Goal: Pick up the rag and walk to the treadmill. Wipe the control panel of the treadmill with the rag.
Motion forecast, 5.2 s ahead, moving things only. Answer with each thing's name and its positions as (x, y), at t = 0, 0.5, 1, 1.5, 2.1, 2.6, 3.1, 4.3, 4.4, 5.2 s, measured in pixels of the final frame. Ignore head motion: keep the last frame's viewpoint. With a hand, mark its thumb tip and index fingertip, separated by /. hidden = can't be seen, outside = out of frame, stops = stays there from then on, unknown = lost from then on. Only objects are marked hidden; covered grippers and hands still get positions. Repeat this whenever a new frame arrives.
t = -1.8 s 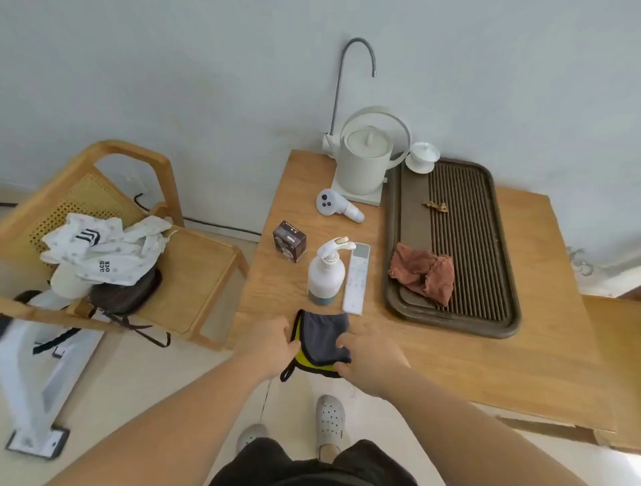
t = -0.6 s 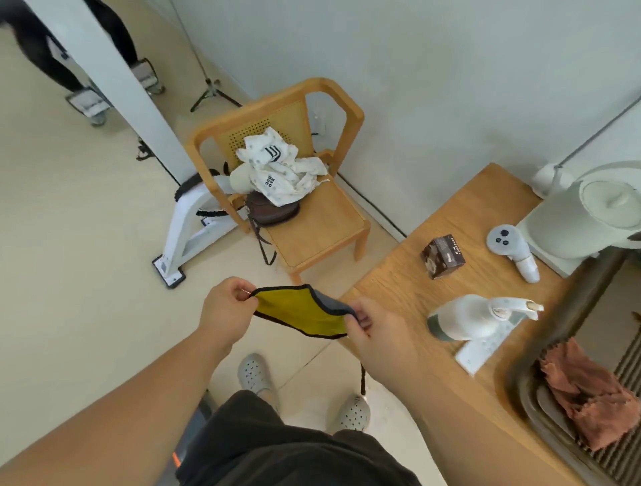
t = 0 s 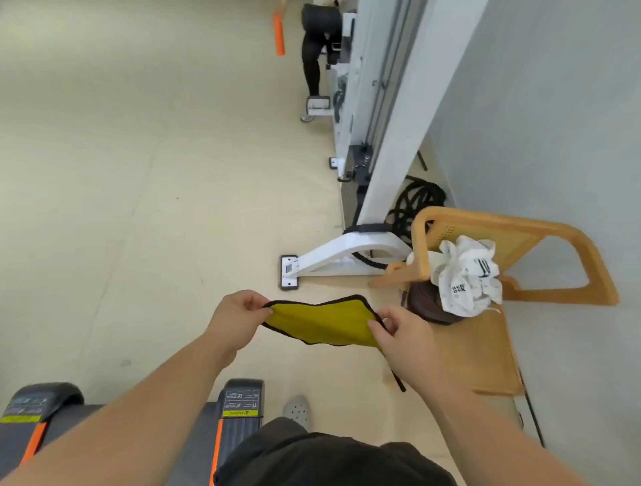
yellow and gray rag: (322, 322) (151, 273) (12, 298) outside hidden hidden hidden hidden hidden hidden
left hand: (269, 312)/(270, 311) (97, 308)/(93, 305) outside outside unknown
right hand: (370, 324)/(373, 329) (192, 238)/(201, 243) (32, 249)/(31, 252) outside unknown

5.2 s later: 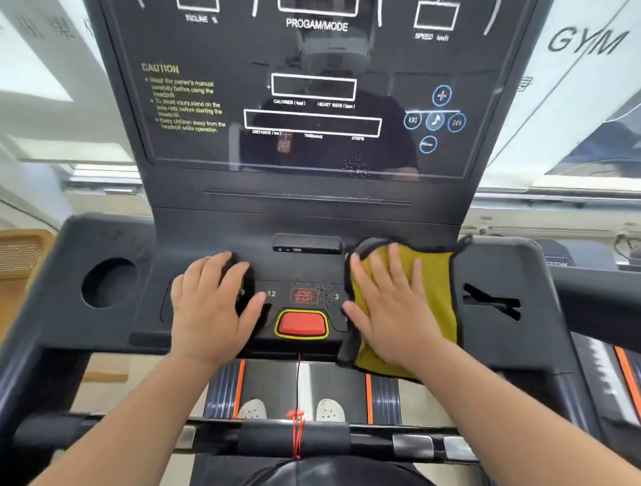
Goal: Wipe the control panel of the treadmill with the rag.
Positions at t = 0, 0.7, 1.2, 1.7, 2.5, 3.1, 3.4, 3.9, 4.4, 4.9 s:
yellow and gray rag: (403, 306) (397, 309) (415, 294) (426, 294) (390, 306) (395, 302) (432, 320) (367, 315) (343, 320) (355, 326)
left hand: (256, 294)/(239, 273) (255, 295)/(237, 271) (255, 296)/(237, 275) (256, 299)/(236, 278) (253, 296)/(235, 278) (251, 295)/(233, 278) (251, 294)/(233, 279) (241, 297)/(229, 276) (179, 305)/(170, 267) (171, 305)/(169, 269)
right hand: (346, 299)/(358, 259) (339, 319)/(345, 275) (361, 283)/(384, 237) (378, 296)/(384, 250) (336, 302)/(362, 259) (335, 298)/(373, 247) (382, 335)/(396, 281) (306, 318)/(337, 272) (277, 308)/(323, 263) (304, 293)/(366, 269)

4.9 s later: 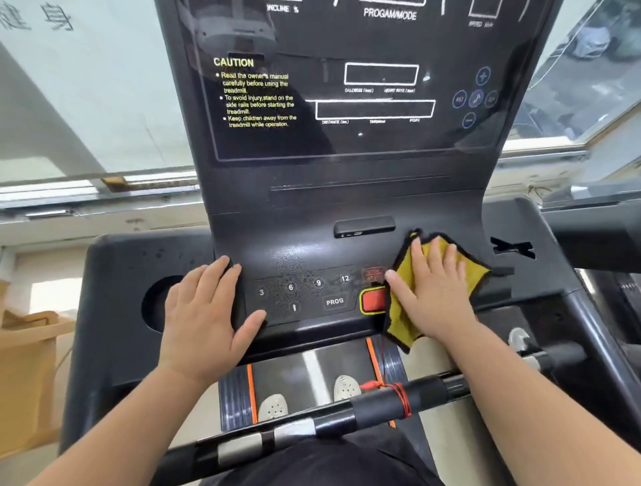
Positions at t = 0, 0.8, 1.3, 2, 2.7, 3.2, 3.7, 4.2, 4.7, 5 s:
yellow and gray rag: (431, 289) (307, 299) (331, 300) (299, 311) (318, 296) (288, 316) (260, 311) (314, 298) (342, 296) (327, 300)
left hand: (258, 309)/(231, 276) (193, 309)/(171, 276) (188, 308)/(175, 276) (173, 303)/(174, 272) (173, 299)/(174, 277) (170, 296)/(173, 277) (174, 295)/(173, 278) (174, 299)/(173, 278) (165, 298)/(168, 278) (166, 295)/(168, 277)
right hand: (389, 269)/(415, 240) (248, 293)/(278, 238) (288, 305)/(305, 256) (256, 345)/(270, 282) (266, 299)/(299, 248) (248, 362)/(244, 303) (193, 343)/(205, 279) (253, 304)/(288, 250) (296, 303)/(321, 251) (268, 308)/(300, 254)

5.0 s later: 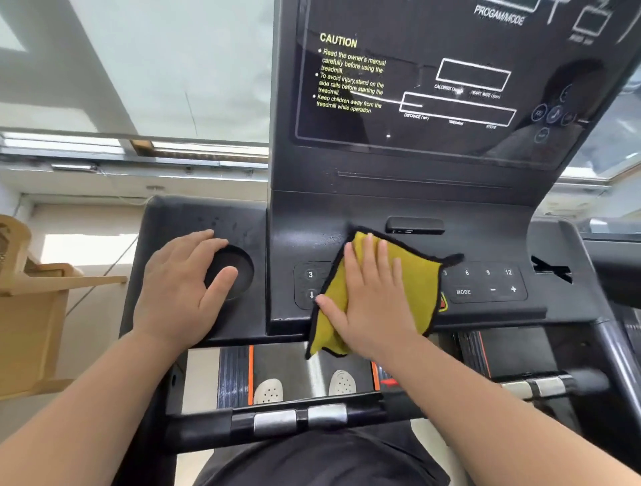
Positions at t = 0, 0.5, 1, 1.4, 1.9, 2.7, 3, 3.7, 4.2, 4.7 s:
yellow and gray rag: (377, 293) (409, 297) (445, 303) (515, 281) (515, 282) (530, 179) (507, 187) (522, 161) (545, 91) (596, 64)
left hand: (227, 264)/(223, 246) (277, 280)/(266, 253) (372, 299)/(346, 267) (403, 273)/(370, 237) (438, 250)/(410, 210) (433, 230)/(408, 188) (433, 228)/(407, 190) (436, 183)/(418, 134) (449, 153)/(421, 108) (445, 158)/(419, 111)
right hand: (320, 292)/(351, 244) (365, 296)/(389, 247) (402, 306)/(409, 261) (475, 251)/(507, 222) (484, 278)/(486, 236) (472, 185)/(495, 132) (472, 197)/(472, 152) (477, 166)/(514, 98) (501, 72)/outside (530, 67)/outside

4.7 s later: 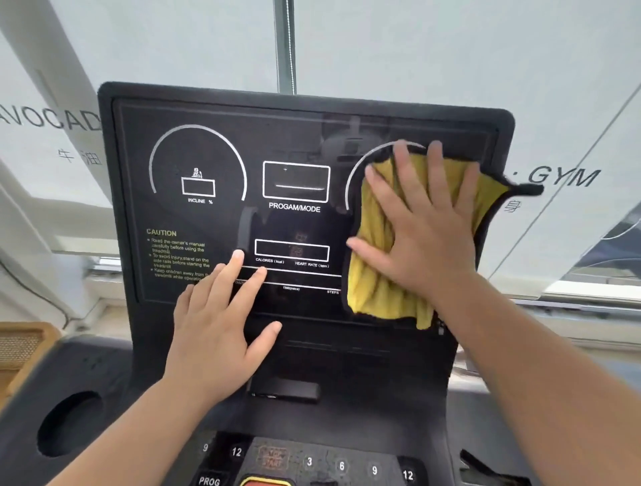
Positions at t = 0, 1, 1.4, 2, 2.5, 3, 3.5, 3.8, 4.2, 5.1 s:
yellow and gray rag: (421, 235) (392, 236) (396, 279) (398, 334) (421, 236) (440, 192) (373, 233) (363, 187) (250, 208) (217, 200)
left hand: (273, 324)/(257, 275) (271, 318)/(260, 273) (270, 322)/(260, 274) (272, 318)/(261, 274) (272, 319)/(263, 273) (266, 327)/(257, 277) (204, 302)/(180, 246) (179, 285)/(148, 230) (144, 289)/(130, 228) (123, 295)/(98, 221)
right hand: (352, 239)/(372, 167) (333, 243)/(345, 173) (359, 301)/(329, 255) (363, 348)/(342, 303) (362, 228)/(387, 160) (367, 203)/(408, 112) (314, 247)/(340, 163) (294, 178)/(375, 98) (198, 211)/(214, 137) (177, 200)/(185, 125)

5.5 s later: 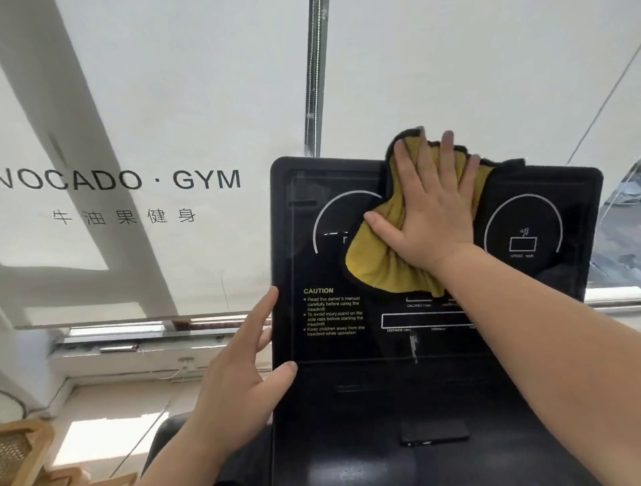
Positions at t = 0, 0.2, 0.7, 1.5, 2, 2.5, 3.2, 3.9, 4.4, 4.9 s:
yellow and gray rag: (419, 212) (342, 238) (354, 285) (350, 339) (325, 258) (384, 377) (350, 419) (384, 433) (484, 425) (522, 434)
left hand: (295, 363)/(281, 290) (258, 358)/(254, 294) (252, 367)/(260, 316) (268, 395)/(276, 350) (263, 398)/(281, 350) (272, 391)/(278, 353) (285, 429)/(255, 385) (355, 475)/(323, 403) (399, 479)/(363, 404) outside/(409, 427)
right hand: (366, 211)/(398, 143) (293, 256)/(292, 185) (313, 307)/(302, 237) (311, 359)/(299, 299) (276, 272)/(281, 206) (347, 391)/(345, 330) (326, 420)/(308, 373) (351, 440)/(345, 381) (445, 424)/(467, 366) (480, 451)/(485, 390)

